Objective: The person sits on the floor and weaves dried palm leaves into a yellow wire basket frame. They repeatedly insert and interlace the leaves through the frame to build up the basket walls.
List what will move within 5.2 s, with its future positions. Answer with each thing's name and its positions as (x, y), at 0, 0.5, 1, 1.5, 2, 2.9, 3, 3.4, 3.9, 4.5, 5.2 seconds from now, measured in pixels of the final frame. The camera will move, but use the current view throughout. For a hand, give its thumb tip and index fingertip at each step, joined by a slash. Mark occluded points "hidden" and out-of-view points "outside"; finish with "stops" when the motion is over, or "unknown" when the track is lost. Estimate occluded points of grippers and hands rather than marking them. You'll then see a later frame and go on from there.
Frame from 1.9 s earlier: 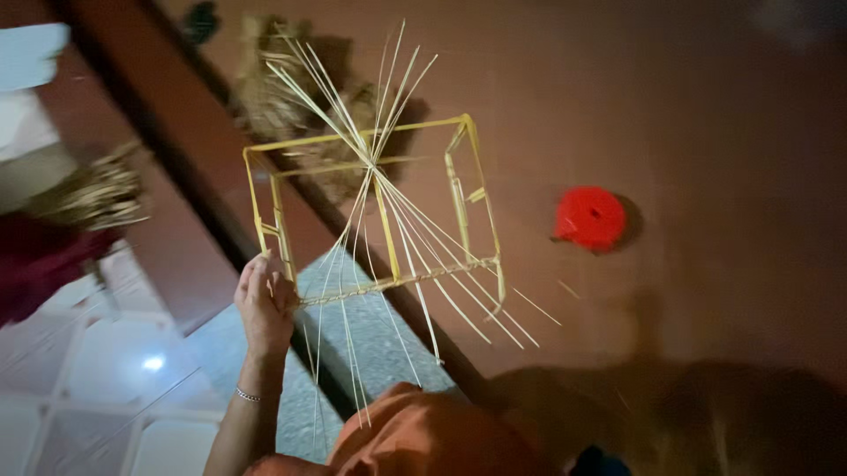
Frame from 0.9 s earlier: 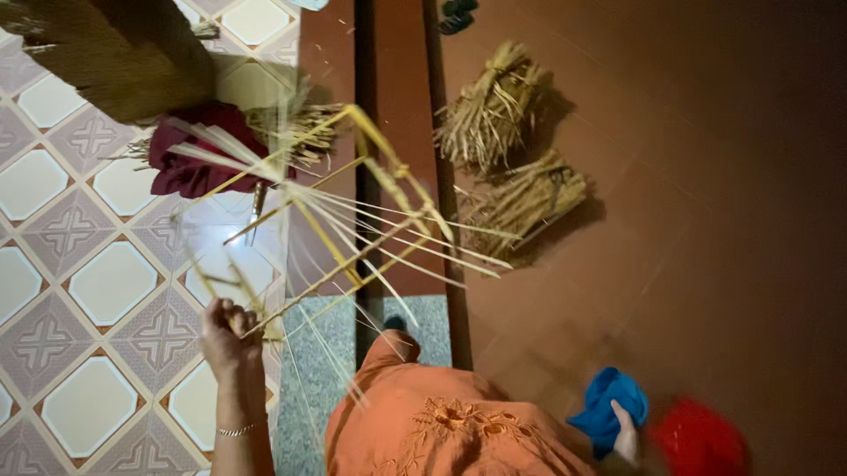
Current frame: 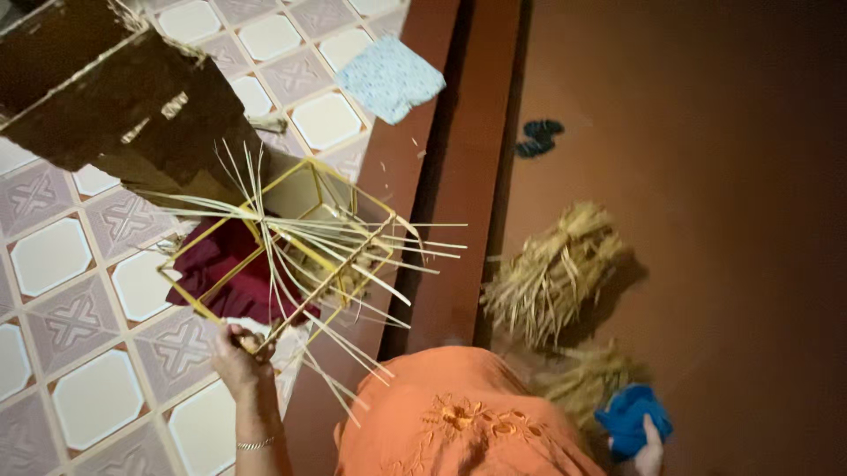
yellow wire basket frame with reed spokes: (285, 254) (314, 155) (341, 93) (409, 133) (493, 137) (429, 181) (424, 192) (420, 218) (409, 195) (422, 120) (420, 95)
blue cloth: (633, 420) (583, 184) (556, 40) outside (429, 1) (346, 100) (331, 108) (324, 119) stops
left hand: (225, 321)/(235, 331) (279, 196)/(290, 201) (331, 125)/(338, 126) (449, 153)/(446, 151) (547, 134)/(548, 128) (472, 161)/(475, 154) (470, 171)/(472, 163) (469, 202)/(469, 194) (456, 189)/(455, 183) (470, 111)/(468, 108) (473, 80)/(466, 81)
right hand: (642, 394)/(633, 384) (589, 162)/(581, 168) (558, 13)/(549, 36) outside outside (357, 89)/(340, 89) (350, 91)/(330, 88) (383, 100)/(353, 88) (423, 116)/(416, 119) (378, 97)/(378, 101) (367, 70)/(356, 80)

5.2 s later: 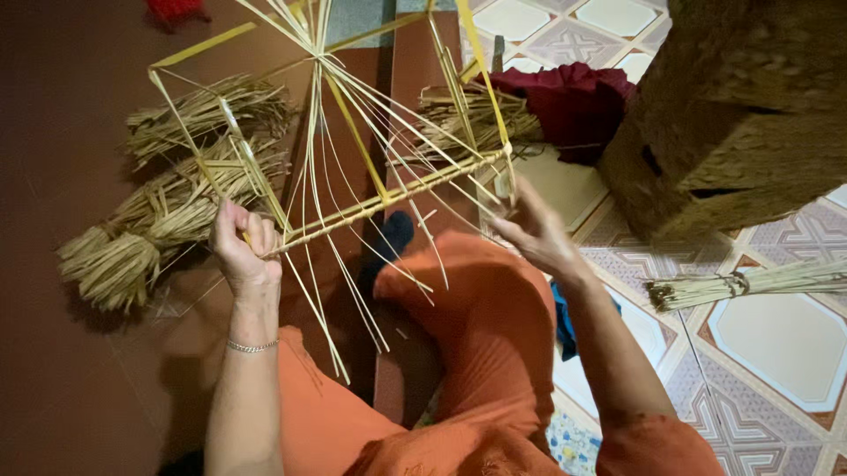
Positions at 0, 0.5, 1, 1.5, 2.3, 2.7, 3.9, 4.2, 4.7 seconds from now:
yellow wire basket frame with reed spokes: (344, 126) (388, 113) (347, 136) (338, 133) (437, 170) (444, 190) (429, 201) (425, 135) (485, 91)
left hand: (216, 200)/(240, 225) (274, 167)/(286, 195) (238, 203)/(259, 224) (241, 205)/(257, 228) (344, 206)/(352, 219) (364, 221)/(367, 225) (351, 224)/(360, 227) (365, 203)/(365, 197) (445, 115)/(453, 100)
right hand: (500, 219)/(514, 180) (500, 205)/(494, 209) (533, 287)/(543, 276) (549, 408)/(541, 400) (536, 237)/(531, 232) (528, 243)/(528, 237) (507, 177)/(503, 186) (524, 130)/(519, 137) (478, 125)/(482, 132)

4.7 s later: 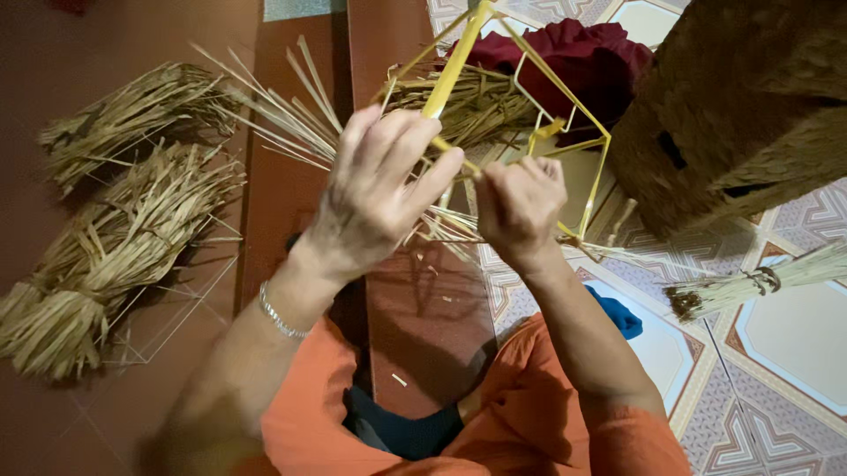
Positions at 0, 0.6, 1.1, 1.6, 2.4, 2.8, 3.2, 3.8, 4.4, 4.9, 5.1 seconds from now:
yellow wire basket frame with reed spokes: (490, 126) (443, 183) (396, 205) (396, 219) (392, 225) (390, 227) (390, 227) (387, 229) (387, 229) (381, 214) (393, 216)
left hand: (436, 171)/(446, 152) (385, 241)/(383, 239) (351, 274)/(348, 275) (347, 290)/(351, 254) (381, 209)/(375, 214) (369, 215)/(362, 217) (390, 212)/(388, 222) (394, 210)/(385, 229) (394, 214)/(390, 232) (389, 199)/(385, 216) (408, 225)/(387, 233)
right hand: (480, 166)/(486, 176) (413, 241)/(411, 230) (437, 249)/(431, 241) (434, 269)/(441, 268) (430, 289)/(437, 285) (430, 287)/(436, 285) (429, 289)/(440, 290) (432, 279)/(438, 258) (477, 180)/(489, 185) (478, 234)/(478, 236) (484, 227)/(483, 228)

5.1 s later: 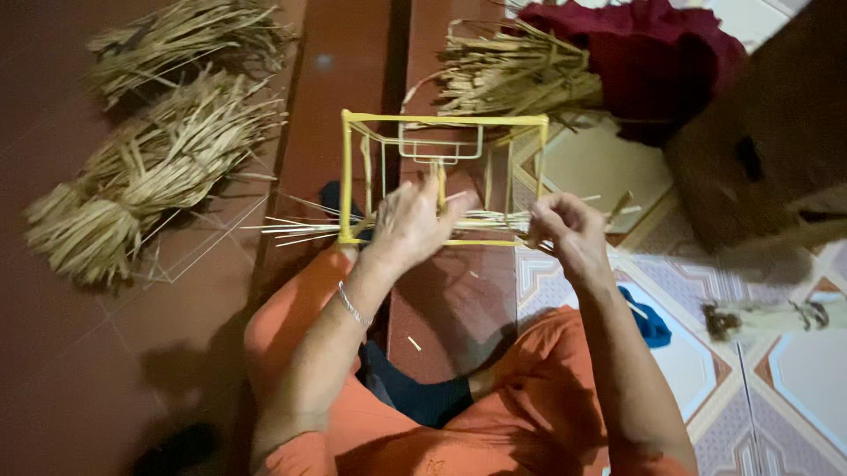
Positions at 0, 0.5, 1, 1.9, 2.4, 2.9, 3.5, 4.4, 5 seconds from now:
yellow wire basket frame with reed spokes: (443, 180) (447, 168) (452, 179) (475, 203) (510, 161) (524, 147) (496, 133) (461, 203) (458, 211)
left hand: (459, 192)/(434, 197) (345, 186)/(347, 186) (350, 179)/(366, 184) (375, 194)/(385, 202) (430, 145)/(423, 165) (469, 135)/(464, 140) (229, 178)/(228, 164) (450, 170)/(447, 184) (450, 164)/(453, 182)
right hand: (535, 207)/(533, 208) (536, 192)/(535, 183) (544, 197)/(543, 188) (579, 214)/(568, 221) (570, 181)/(605, 149) (503, 197)/(511, 204) (648, 148)/(628, 158) (578, 232)/(562, 233) (573, 246)/(557, 242)

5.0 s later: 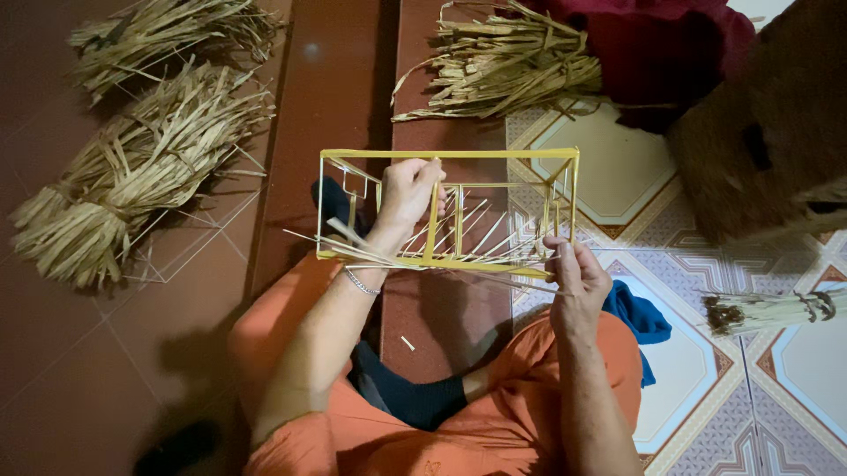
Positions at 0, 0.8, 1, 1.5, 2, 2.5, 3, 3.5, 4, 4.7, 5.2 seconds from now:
yellow wire basket frame with reed spokes: (447, 212) (453, 205) (455, 204) (455, 196) (463, 191) (468, 191) (466, 192) (466, 196) (471, 197) (475, 182) (474, 127)
left hand: (438, 162)/(442, 180) (445, 219)/(436, 182) (451, 216)/(438, 209) (451, 209)/(443, 219) (418, 230)/(428, 225) (428, 222)/(434, 222) (431, 229)/(442, 228) (436, 231)/(432, 227) (398, 214)/(391, 215) (326, 180)/(332, 183) (364, 158)/(376, 164)
right hand: (568, 247)/(551, 243) (575, 240)/(555, 239) (577, 237)/(557, 238) (577, 225)/(559, 230) (571, 219)/(582, 214) (522, 243)/(525, 236) (493, 240)/(481, 229) (508, 248)/(505, 249) (518, 242)/(536, 240) (541, 210)/(561, 216) (616, 174)/(613, 180)

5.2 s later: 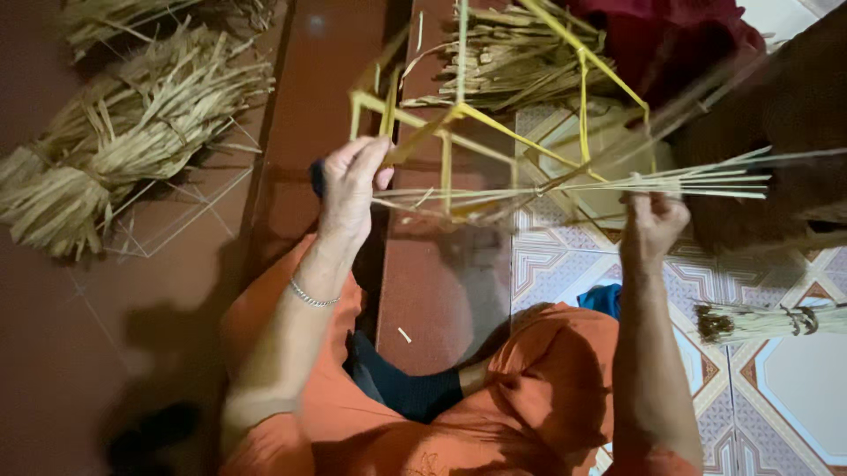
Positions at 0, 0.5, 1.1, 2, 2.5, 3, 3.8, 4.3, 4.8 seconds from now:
yellow wire basket frame with reed spokes: (496, 119) (463, 143) (477, 200) (479, 176) (485, 174) (490, 171) (492, 136) stops
left hand: (382, 143)/(394, 150) (458, 176)/(449, 194) (475, 224)/(460, 229) (480, 168)/(470, 178) (491, 237)/(480, 218) (504, 249)/(509, 239) (511, 193)/(518, 188) (477, 191)/(475, 169) (462, 195)/(458, 192)
right hand: (632, 179)/(628, 184) (554, 242)/(548, 248) (559, 259)/(544, 248) (551, 250)/(535, 245) (568, 232)/(551, 223) (547, 251)/(560, 243) (535, 212)/(558, 187) (515, 201)/(524, 201) (507, 193)/(519, 204)

